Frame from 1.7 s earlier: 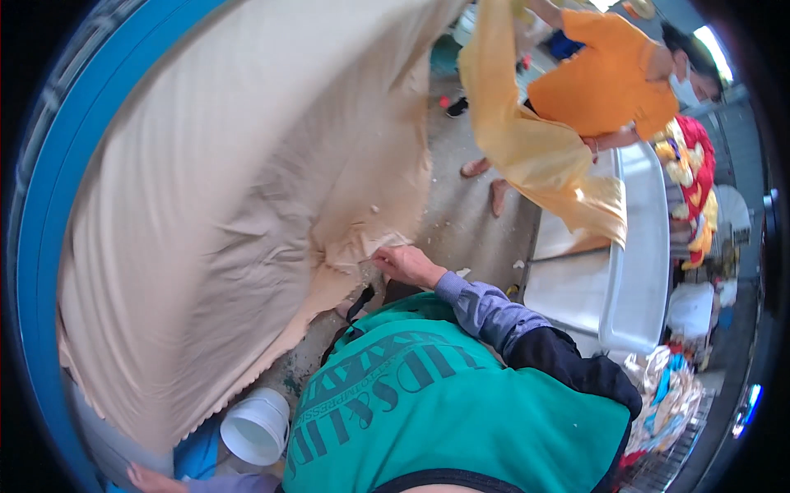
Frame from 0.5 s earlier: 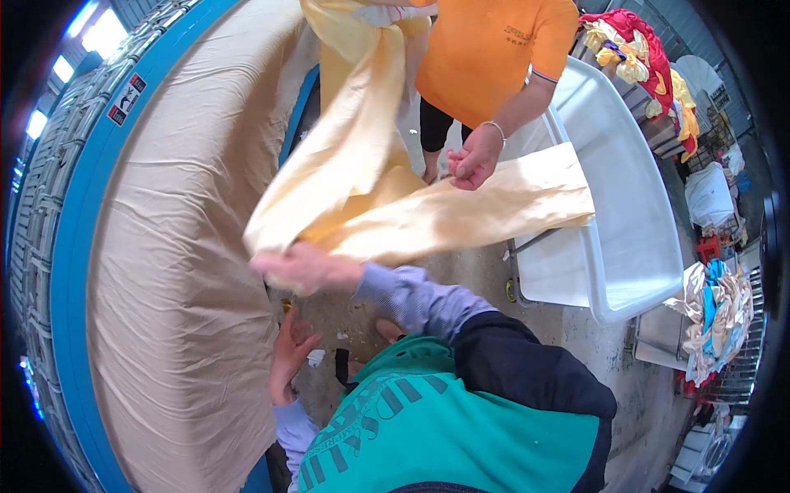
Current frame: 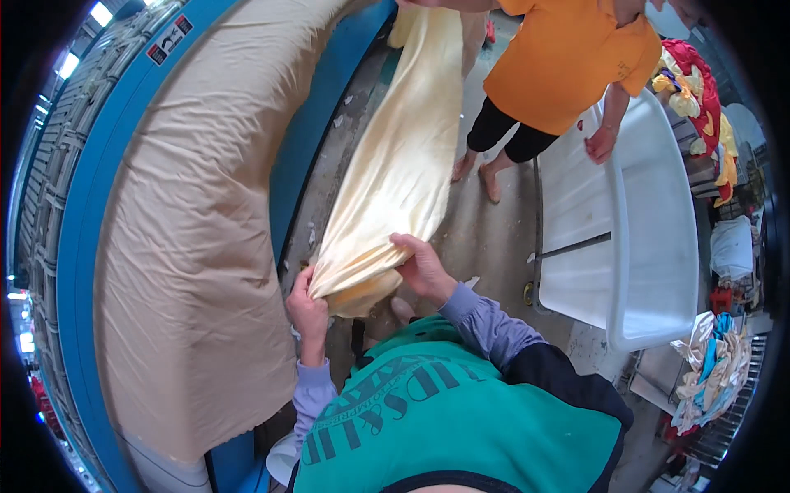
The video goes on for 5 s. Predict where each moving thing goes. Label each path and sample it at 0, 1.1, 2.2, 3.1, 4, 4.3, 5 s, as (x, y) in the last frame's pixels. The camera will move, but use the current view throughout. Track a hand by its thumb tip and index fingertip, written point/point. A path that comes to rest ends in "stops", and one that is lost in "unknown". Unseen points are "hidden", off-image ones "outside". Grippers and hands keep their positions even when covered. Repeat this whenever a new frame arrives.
pale yellow tablecloth: (401, 160) (324, 165) (190, 211) (173, 190) (170, 88) hidden hidden
left hand: (316, 286)/(316, 266) (286, 301)/(282, 286) (145, 381)/(150, 396) (133, 409)/(129, 410) (182, 301)/(176, 297) (225, 263)/(216, 261) (289, 193)/(278, 194)
right hand: (397, 232)/(388, 229) (301, 257)/(300, 269) (158, 308)/(146, 280) (169, 225)/(160, 209) (291, 198)/(292, 190) (331, 171)/(331, 166) (398, 163)/(400, 160)

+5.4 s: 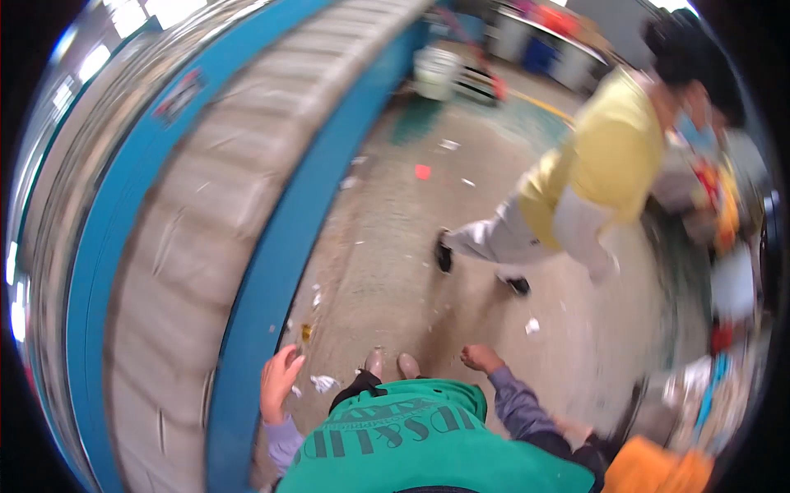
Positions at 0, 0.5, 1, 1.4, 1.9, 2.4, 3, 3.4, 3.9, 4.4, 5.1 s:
left hand: (303, 360)/(294, 348) (353, 286)/(351, 275) (442, 290)/(443, 279) (423, 295)/(420, 284) (390, 323)/(386, 312) (338, 346)/(338, 336) (341, 382)/(344, 370) (318, 410)/(320, 398) (281, 409)/(281, 398) (272, 418)/(273, 407) (292, 461)/(275, 450)
right hand: (459, 359)/(465, 359) (447, 426)/(445, 433) (479, 398)/(477, 395) (500, 380)/(497, 378) (483, 378)/(481, 379) (446, 396)/(446, 395) (416, 439)/(417, 436) (399, 461)/(400, 462) (398, 449)/(397, 451) (408, 447)/(403, 451) (418, 464)/(421, 458)

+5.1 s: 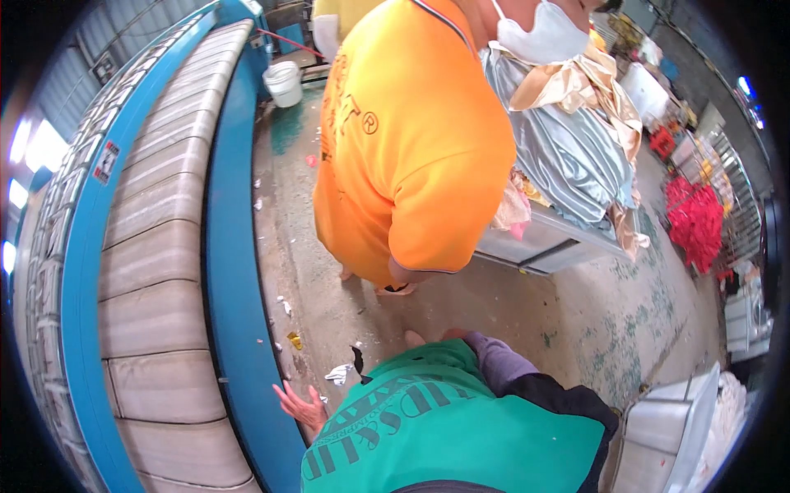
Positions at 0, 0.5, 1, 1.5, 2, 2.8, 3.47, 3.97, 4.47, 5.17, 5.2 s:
peach satin tablecloth: (574, 89) (574, 89) (574, 89) (574, 89) (574, 89) outside (264, 151) (361, 18) (392, 57) (373, 82) (367, 83)
left hand: (311, 390)/(287, 383) (355, 426)/(352, 425) (349, 421)/(351, 420) (335, 409)/(337, 407) (340, 364)/(342, 366) (311, 176)/(326, 178) (272, 191)/(265, 194) (196, 196)/(157, 199) (342, 270)/(321, 268) (268, 162)/(275, 170) (243, 166)/(253, 172)
right hand: (439, 346)/(439, 342) (465, 361)/(467, 359) (464, 367)/(467, 367) (450, 333)/(449, 336) (547, 98)/(560, 99) (438, 29)/(434, 30) (364, 158)/(350, 159) outside (386, 8)/(372, 10) (392, 24)/(385, 28) (389, 35)/(382, 39)

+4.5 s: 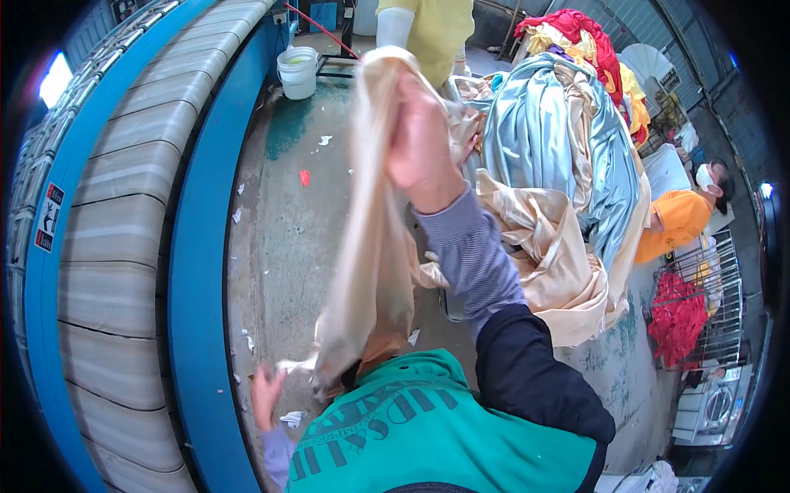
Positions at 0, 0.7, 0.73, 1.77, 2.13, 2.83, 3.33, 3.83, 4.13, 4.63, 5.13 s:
peach satin tablecloth: (377, 234) (351, 216) (340, 219) (351, 185) (351, 185) (351, 185) (346, 117) (332, 246) (319, 278) (275, 270) (189, 358)
peach satin tablecloth: (555, 265) (555, 265) (555, 265) (472, 278) (438, 307) (541, 251) (542, 261) stops
left hand: (293, 375)/(273, 360) (203, 297)/(214, 299) (172, 310)/(187, 307) (314, 331)/(298, 300) (351, 333)/(354, 324) (317, 354)/(314, 341) (303, 385)/(293, 374) (289, 326)/(285, 311) (286, 315)/(281, 309) (281, 413)/(255, 356) (243, 477)/(240, 468)
right hand: (407, 69)/(380, 67) (419, 74)/(408, 76) (410, 90)/(399, 91) (214, 339)/(209, 351) (364, 315)/(349, 264) (591, 154)/(600, 137) (374, 130)/(391, 114) (336, 307)/(349, 303) (338, 387)/(342, 380) (313, 416)/(315, 412) outside

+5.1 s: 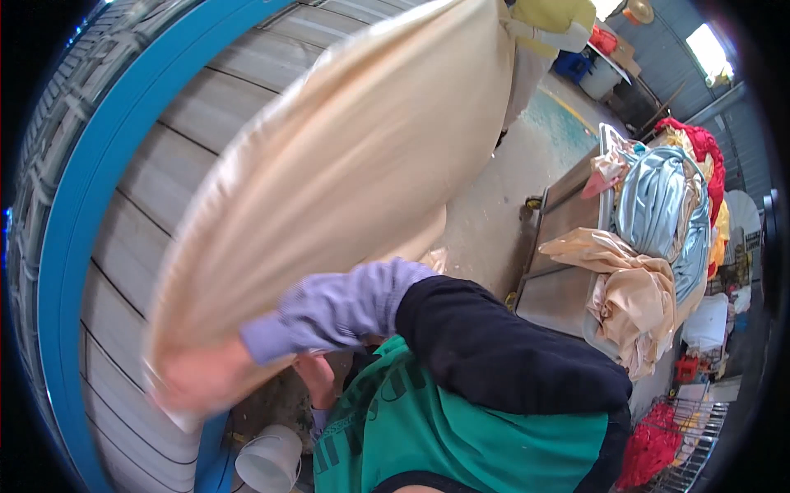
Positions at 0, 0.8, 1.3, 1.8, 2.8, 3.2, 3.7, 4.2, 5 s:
peach satin tablecloth: (346, 185) (309, 145) (302, 142) (375, 66) (453, 42) (453, 42) hidden hidden hidden
light blue satin tablecloth: (652, 203) (652, 203) (652, 203) (652, 203) (543, 86) (538, 96) (552, 150) (504, 133) (484, 204)
left hand: (303, 338)/(297, 328) (280, 289)/(283, 292) (213, 347)/(201, 338) (330, 230)/(325, 224) (482, 38)/(479, 48) outside (493, 111)/(500, 136) (454, 180)/(443, 179) (258, 301)/(249, 283)
right hand: (162, 398)/(182, 389) (149, 223)/(154, 187) (524, 279)/(522, 266) (687, 247)/(697, 260) (555, 180)/(563, 161) (570, 215)/(582, 196) (532, 125)/(524, 122) (542, 202)/(540, 201) (485, 213)/(471, 222)

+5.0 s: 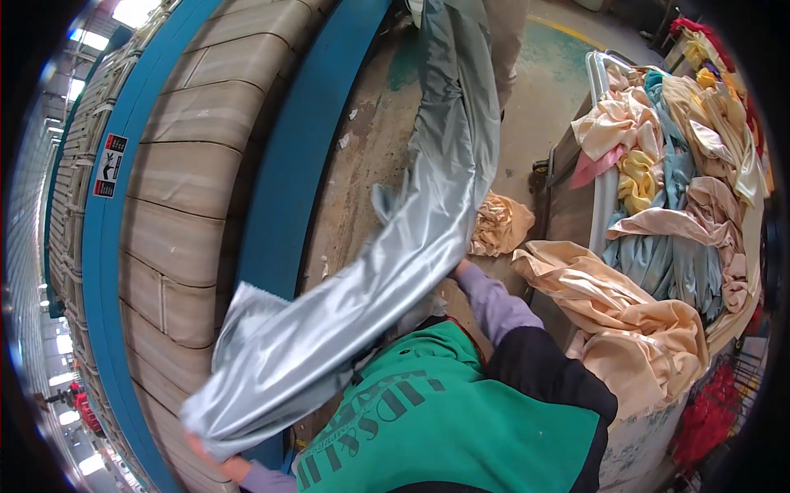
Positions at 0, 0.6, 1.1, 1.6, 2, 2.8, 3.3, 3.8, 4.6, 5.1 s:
light blue satin tablecloth: (383, 277) (426, 184) (379, 151) (375, 131) (391, 161) (405, 195) (359, 345) (192, 354) (240, 334) (240, 323)
left hand: (195, 427)/(195, 411) (369, 263)/(364, 252) (283, 243)/(295, 242) (313, 235)/(309, 226) (331, 200)/(327, 206) (354, 364)/(351, 334) (280, 449)/(274, 437) (163, 434)/(163, 432) (256, 428)/(257, 423) (276, 424)/(269, 420)
right hand: (441, 239)/(434, 246) (355, 381)/(352, 366) (448, 188)/(434, 187) (416, 274)/(415, 285) (337, 302)/(343, 288) (302, 347)/(324, 362) (182, 492)/(185, 481) (186, 417)/(168, 397) (191, 355)/(172, 340) (433, 327)/(430, 313)

